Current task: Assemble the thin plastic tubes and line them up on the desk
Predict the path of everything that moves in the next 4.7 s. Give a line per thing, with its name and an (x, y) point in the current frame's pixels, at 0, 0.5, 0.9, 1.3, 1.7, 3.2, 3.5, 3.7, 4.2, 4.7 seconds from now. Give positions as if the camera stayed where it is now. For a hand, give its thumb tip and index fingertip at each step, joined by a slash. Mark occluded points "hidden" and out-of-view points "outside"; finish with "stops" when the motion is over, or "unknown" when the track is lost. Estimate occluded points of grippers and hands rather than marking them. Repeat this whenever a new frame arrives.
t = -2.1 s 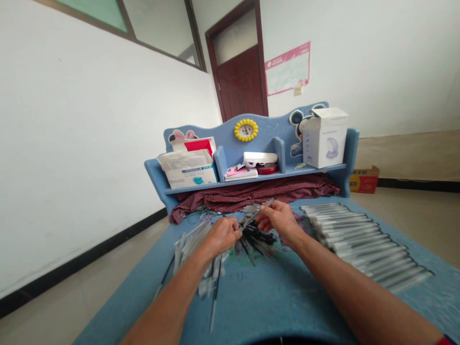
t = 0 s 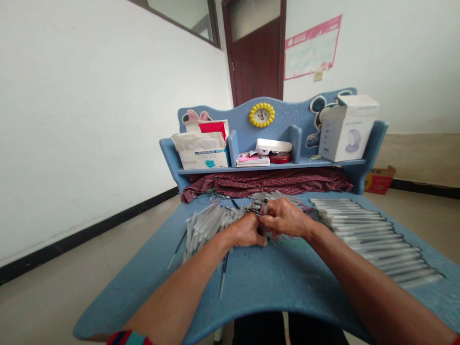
translucent plastic pen tube: (264, 214) (267, 208) (262, 211) (281, 212) (365, 241) hidden hidden hidden hidden hidden
translucent plastic pen tube: hidden hidden hidden hidden hidden hidden (267, 204) (266, 193) (278, 195) (281, 198)
left hand: (264, 246)/(263, 242) (263, 237)/(270, 237) (257, 227)/(258, 228) (269, 219)/(263, 224) (267, 222)/(262, 225) (262, 237)/(269, 239) (266, 242)/(270, 246) (270, 244)/(270, 249) (275, 250)/(273, 254) (273, 247)/(273, 252)
right hand: (265, 222)/(264, 225) (264, 208)/(265, 213) (268, 209)/(262, 205) (294, 208)/(290, 207) (383, 243)/(372, 243) (275, 211)/(276, 205) (276, 211)/(275, 206) (276, 205)/(276, 206) (278, 206)/(278, 201) (278, 201)/(276, 198)

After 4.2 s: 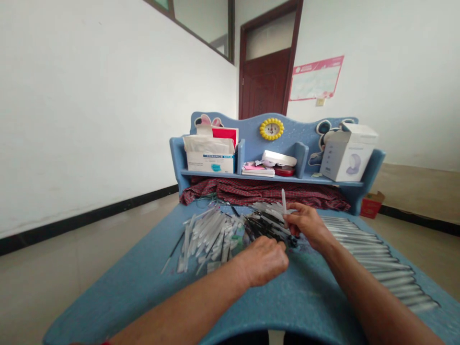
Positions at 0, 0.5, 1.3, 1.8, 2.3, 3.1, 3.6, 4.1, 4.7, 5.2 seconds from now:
translucent plastic pen tube: (284, 206) (286, 209) (287, 209) (279, 217) (277, 217) (275, 216) (285, 211) (286, 210) (283, 210) (281, 212)
left hand: (277, 262)/(275, 266) (276, 258)/(274, 264) (272, 255)/(275, 259) (258, 195)/(255, 194) (256, 192)/(252, 190) (269, 207)/(266, 205) (259, 224)/(262, 227) (254, 223)/(257, 228) (249, 218)/(251, 221) (269, 231)/(271, 234)
right hand: (283, 216)/(283, 211) (285, 211)/(281, 208) (284, 213)/(278, 210) (277, 221)/(274, 215) (274, 221)/(271, 219) (274, 218)/(269, 217) (282, 211)/(279, 210) (281, 211)/(278, 209) (280, 212)/(277, 210) (280, 214)/(276, 212)

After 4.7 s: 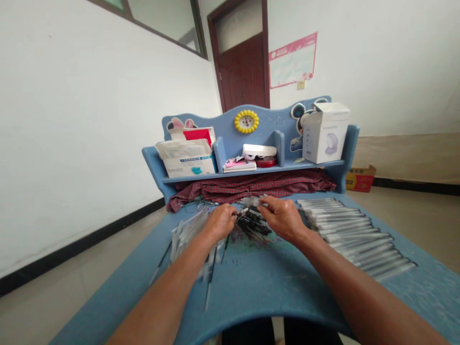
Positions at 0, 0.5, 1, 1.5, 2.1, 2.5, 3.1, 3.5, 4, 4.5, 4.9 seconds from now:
translucent plastic pen tube: (263, 204) (262, 206) (260, 205) (256, 206) (255, 211) (255, 210) (256, 208) (254, 207) (252, 207) (253, 210) (253, 212)
left hand: (234, 217)/(237, 219) (255, 226)/(257, 228) (245, 204)/(247, 206) (246, 207)/(244, 208) (249, 209)/(244, 210) (253, 211)/(248, 211) (254, 212)/(252, 211) (252, 212)/(248, 210) stops
right hand: (260, 207)/(257, 205) (260, 208)/(257, 207) (260, 209)/(257, 207) (258, 211)/(256, 209) (258, 213)/(257, 217) (257, 214)/(259, 217) (258, 211)/(263, 217) (257, 212)/(259, 215) (256, 212)/(255, 216) (255, 215)/(258, 217) (253, 217)/(255, 217)

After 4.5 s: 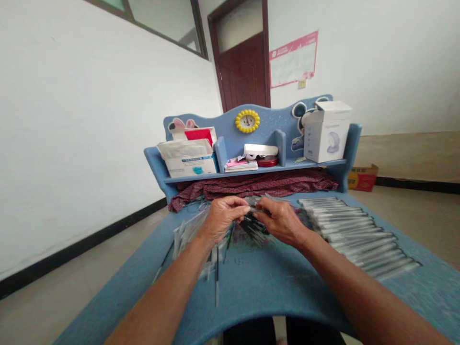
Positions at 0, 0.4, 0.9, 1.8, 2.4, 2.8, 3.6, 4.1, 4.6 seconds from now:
right hand: (256, 214)/(259, 216) (255, 216)/(257, 217) (255, 215)/(256, 217) (255, 218)/(256, 213) (255, 217)/(256, 215) (255, 217)/(257, 218) (255, 216)/(258, 225) stops

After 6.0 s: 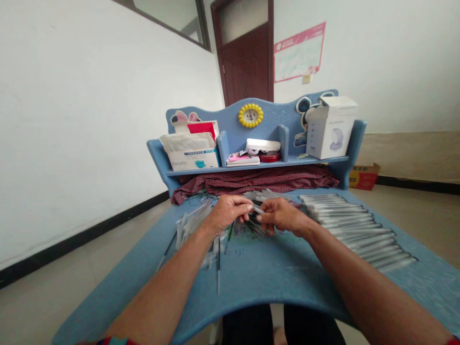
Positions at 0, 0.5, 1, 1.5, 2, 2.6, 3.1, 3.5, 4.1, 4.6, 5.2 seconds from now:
translucent plastic pen tube: (256, 208) (274, 208) (276, 207) (273, 210) (269, 202) (266, 194) (263, 205) (255, 215) (251, 218) (250, 216) (254, 206)
left hand: (253, 208)/(255, 208) (247, 213)/(250, 217) (225, 222)/(227, 226) (220, 236)/(219, 234) (225, 219)/(229, 216) (248, 213)/(249, 211) (256, 228)/(256, 226) (249, 240)/(248, 238) (249, 244)/(248, 243) (249, 243)/(249, 241) (248, 230)/(241, 231)
right hand: (256, 219)/(262, 219) (264, 193)/(267, 206) (268, 187)/(270, 202) (264, 193)/(268, 207) (269, 188)/(271, 196) (273, 185)/(276, 189) (263, 194)/(266, 201) (251, 212)/(255, 218) (250, 219)/(249, 224) (249, 218)/(250, 224) (259, 200)/(262, 205)

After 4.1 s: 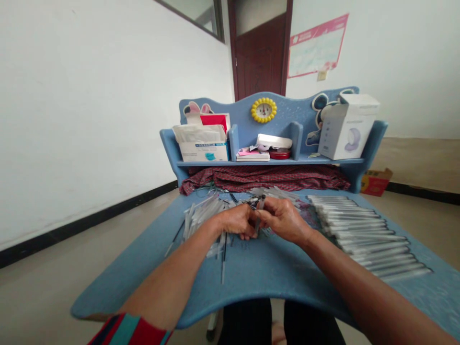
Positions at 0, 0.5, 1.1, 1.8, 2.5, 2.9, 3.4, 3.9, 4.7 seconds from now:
translucent plastic pen tube: (259, 213) (258, 210) (263, 201) (335, 212) hidden hidden hidden hidden hidden
thin black pen refill: hidden hidden hidden hidden hidden hidden (247, 209) (253, 210) (243, 233)
left hand: (255, 238)/(254, 237) (255, 237)/(255, 235) (256, 224)/(248, 224) (258, 218)/(252, 222) (247, 212)/(244, 217) (236, 214)/(237, 216) (239, 218)/(239, 220) (250, 222)/(247, 226) (278, 198)/(277, 201)
right hand: (259, 214)/(258, 219) (257, 213)/(258, 219) (268, 195)/(271, 201) (345, 212)/(337, 213) (349, 227)/(340, 224) (272, 233)/(271, 233) (264, 222)/(265, 224) (264, 221)/(258, 221) (257, 228)/(254, 231)

